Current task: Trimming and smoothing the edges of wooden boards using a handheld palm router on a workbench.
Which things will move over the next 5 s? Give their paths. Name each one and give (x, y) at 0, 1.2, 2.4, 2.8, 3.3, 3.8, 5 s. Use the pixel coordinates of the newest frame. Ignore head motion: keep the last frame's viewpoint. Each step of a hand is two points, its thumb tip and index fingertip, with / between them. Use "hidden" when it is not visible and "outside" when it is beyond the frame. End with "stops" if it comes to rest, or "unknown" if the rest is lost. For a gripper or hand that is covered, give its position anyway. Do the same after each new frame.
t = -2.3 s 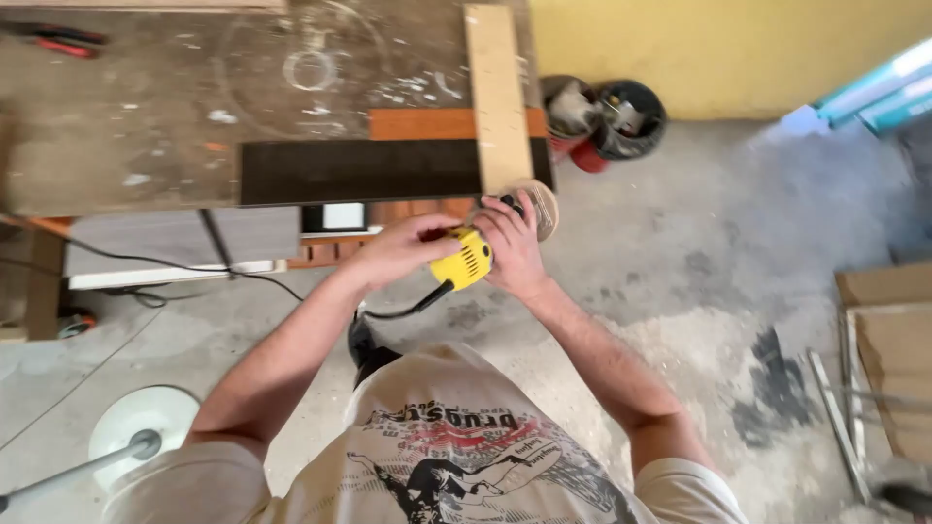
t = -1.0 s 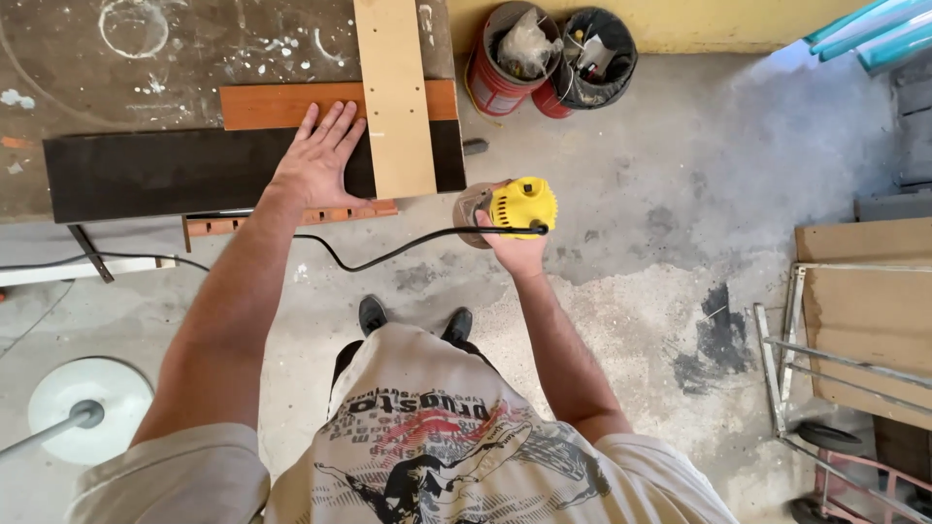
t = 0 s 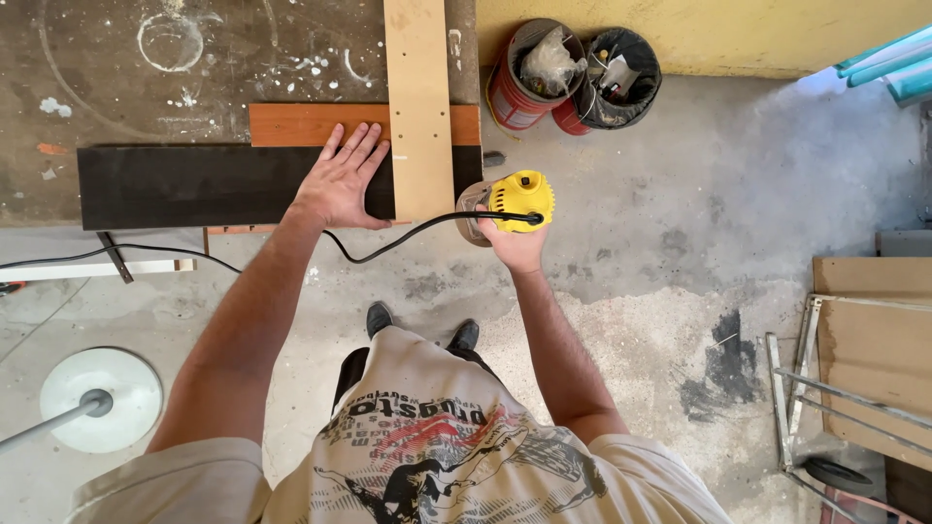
yellow corded palm router: (510, 204) (513, 130) (514, 195) (561, 296) (587, 336) (599, 330) (576, 383)
wide black laminated board: (280, 186) (282, 175) (272, 188) (272, 200) (278, 204) (218, 270) (218, 222)
left hand: (392, 230)/(388, 143) (393, 230)/(390, 142) (391, 227)/(390, 141) (373, 227)/(355, 215) (305, 209)/(301, 220) (235, 288)/(227, 284) (307, 198)/(271, 196)
right hand: (471, 211)/(498, 192) (482, 139)/(502, 119) (478, 200)/(503, 183) (521, 291)/(553, 269) (549, 333)/(574, 324) (561, 327)/(583, 315) (541, 371)/(565, 364)

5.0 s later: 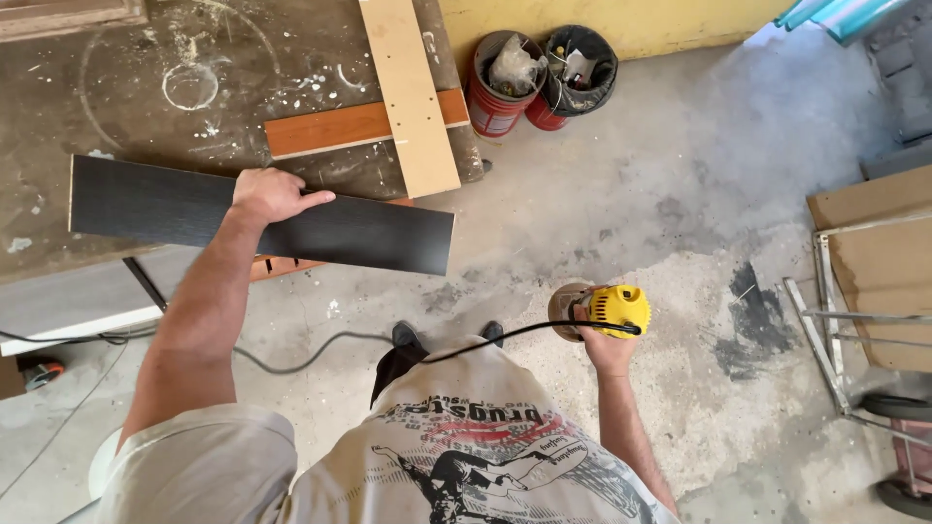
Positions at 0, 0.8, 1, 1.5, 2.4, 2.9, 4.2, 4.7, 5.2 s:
yellow corded palm router: (606, 310) (597, 291) (592, 283) (590, 276) (585, 263) (581, 259) (575, 257) (560, 236) (526, 187)
wide black laminated board: (262, 217) (275, 205) (287, 200) (309, 188) (305, 187) (307, 188) stops
left hand: (330, 196)/(298, 206) (367, 251)/(374, 194) (385, 235)/(379, 178) (407, 210)/(394, 155) (333, 225)/(293, 155) (335, 225)/(289, 157) (339, 223)/(292, 156) (413, 212)/(390, 132) (415, 210)/(391, 133)
right hand: (571, 309)/(592, 296) (566, 295)/(584, 281) (562, 289)/(580, 274) (562, 284)/(578, 266) (557, 275)/(577, 251) (553, 271)/(572, 247) (544, 270)/(565, 242) (530, 236)/(547, 211) (491, 193)/(508, 166)

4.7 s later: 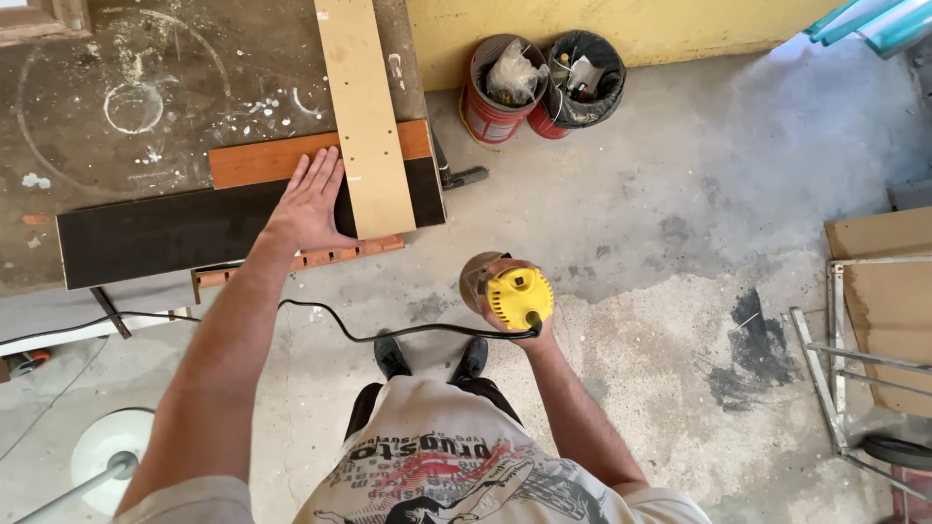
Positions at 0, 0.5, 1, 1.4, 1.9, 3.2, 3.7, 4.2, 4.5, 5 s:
yellow corded palm router: (511, 294) (473, 242) (458, 225) (460, 210) (461, 194) (451, 147) (479, 280) (546, 324) (547, 331) (540, 331)
left hand: (363, 251)/(342, 164) (364, 249)/(344, 164) (364, 250)/(343, 163) (363, 249)/(343, 163) (362, 246)/(344, 161) (367, 247)/(346, 160) (365, 250)/(343, 162) (268, 265)/(225, 193) (266, 265)/(225, 184) (262, 263)/(223, 185)
right hand: (479, 292)/(500, 266) (435, 247)/(455, 219) (424, 231)/(440, 209) (426, 218)/(442, 195) (428, 202)/(442, 184) (416, 163)/(438, 137) (440, 290)/(455, 262) (514, 329)/(536, 307) (516, 338)/(538, 318) (508, 340)/(528, 318)

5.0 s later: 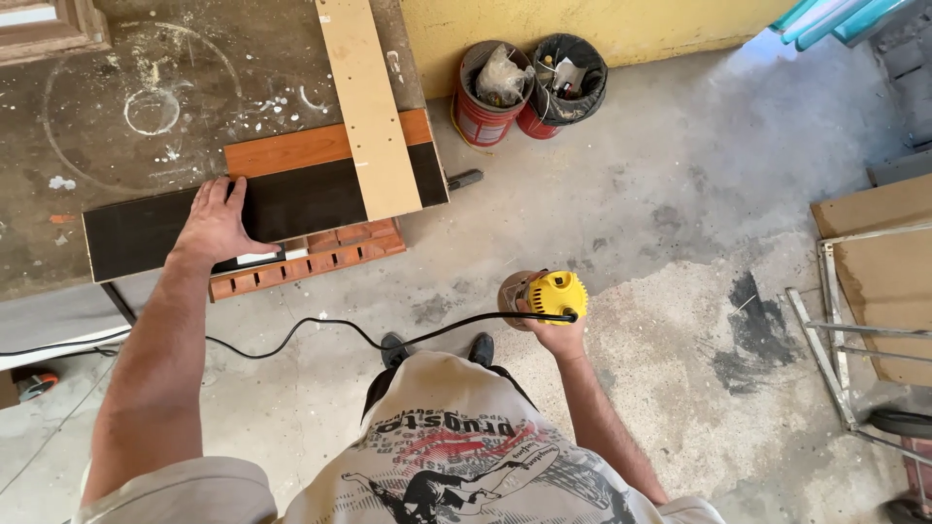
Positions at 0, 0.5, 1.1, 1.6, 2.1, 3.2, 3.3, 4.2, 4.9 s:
yellow corded palm router: (549, 297) (541, 289) (540, 286) (503, 240) (471, 191) (458, 124) (456, 115) (523, 268) (555, 273)
wide black laminated board: (266, 210) (267, 210) (266, 212) (267, 214) (269, 212) (273, 211) (273, 212) (266, 214) (255, 275)
left hand: (281, 252)/(241, 181) (280, 253)/(240, 183) (278, 254)/(242, 181) (368, 238)/(341, 158) (369, 234)/(345, 156) (370, 235)/(347, 156) (371, 235)/(347, 156) (349, 235)/(344, 175) (301, 315)/(333, 260)
right hand: (519, 308)/(537, 285) (513, 302)/(531, 278) (505, 297)/(524, 272) (469, 250)/(492, 225) (442, 205)/(458, 184) (423, 144)/(446, 118) (418, 133)/(443, 109) (490, 271)/(510, 258) (522, 273)/(539, 259)

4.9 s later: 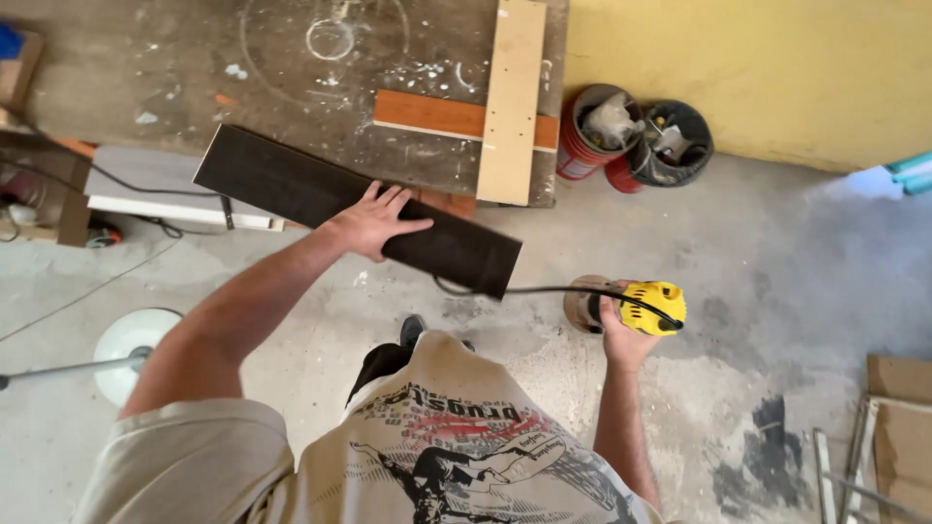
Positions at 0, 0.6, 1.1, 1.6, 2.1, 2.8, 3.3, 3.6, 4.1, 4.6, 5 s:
yellow corded palm router: (635, 306) (597, 296) (479, 256) (459, 248) (470, 275) (580, 319) (634, 344) (628, 347) (617, 335) (616, 320) (615, 311)
wide black laminated board: (358, 211) (226, 82) (213, 42) stops
narrow black laminated board: hidden hidden outside outside outside (336, 123) (358, 173) (359, 166) (379, 157) (384, 150) (381, 150)
left hand: (383, 261)/(430, 223) (258, 131)/(295, 69) (242, 86)/(277, 35) outside outside (339, 163)/(389, 115) (366, 213)/(413, 180) (374, 209)/(417, 178) (413, 197)/(432, 161) (426, 186)/(434, 143) (391, 182)/(381, 116)
right hand: (602, 295)/(624, 288) (567, 279)/(598, 278) (456, 236)/(483, 236) (441, 232)/(472, 230) (448, 259)/(479, 254) (545, 305)/(573, 298) (596, 331)/(624, 319) (591, 332)/(620, 321) (578, 323)/(604, 312) (575, 314)/(600, 299) (578, 310)/(603, 295)

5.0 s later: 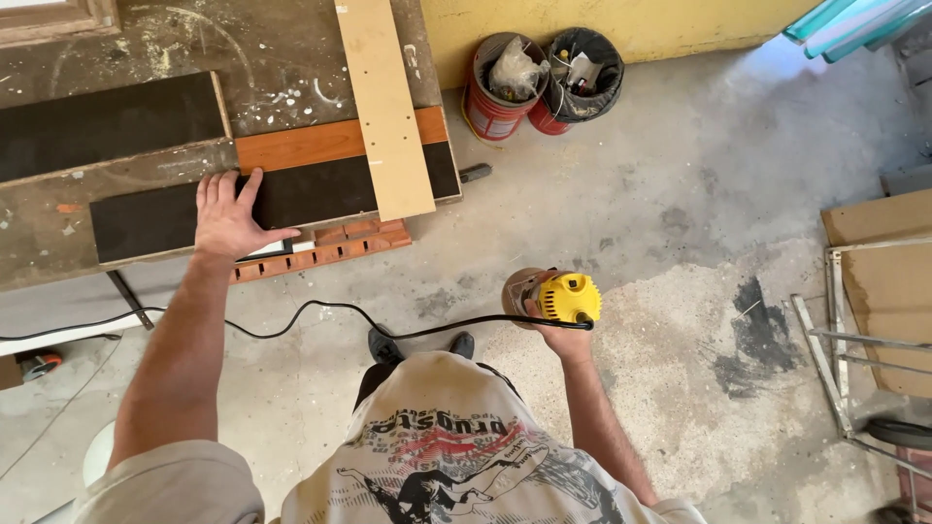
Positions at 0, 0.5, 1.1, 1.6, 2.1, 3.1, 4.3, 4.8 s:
yellow corded palm router: (558, 297) (557, 292) (546, 287) (532, 281) (511, 221) (483, 171) (470, 84) (487, 167)
left hand: (296, 232)/(259, 168) (298, 233)/(260, 170) (298, 233)/(261, 171) (299, 231)/(260, 171) (359, 235)/(330, 162) (367, 222)/(347, 151) stops
right hand: (522, 306)/(541, 284) (523, 299)/(541, 279) (511, 296)/(529, 273) (494, 287)/(511, 263) (474, 234)/(497, 208) (457, 188)/(471, 164) (432, 103)/(459, 75) (454, 180)/(475, 158)

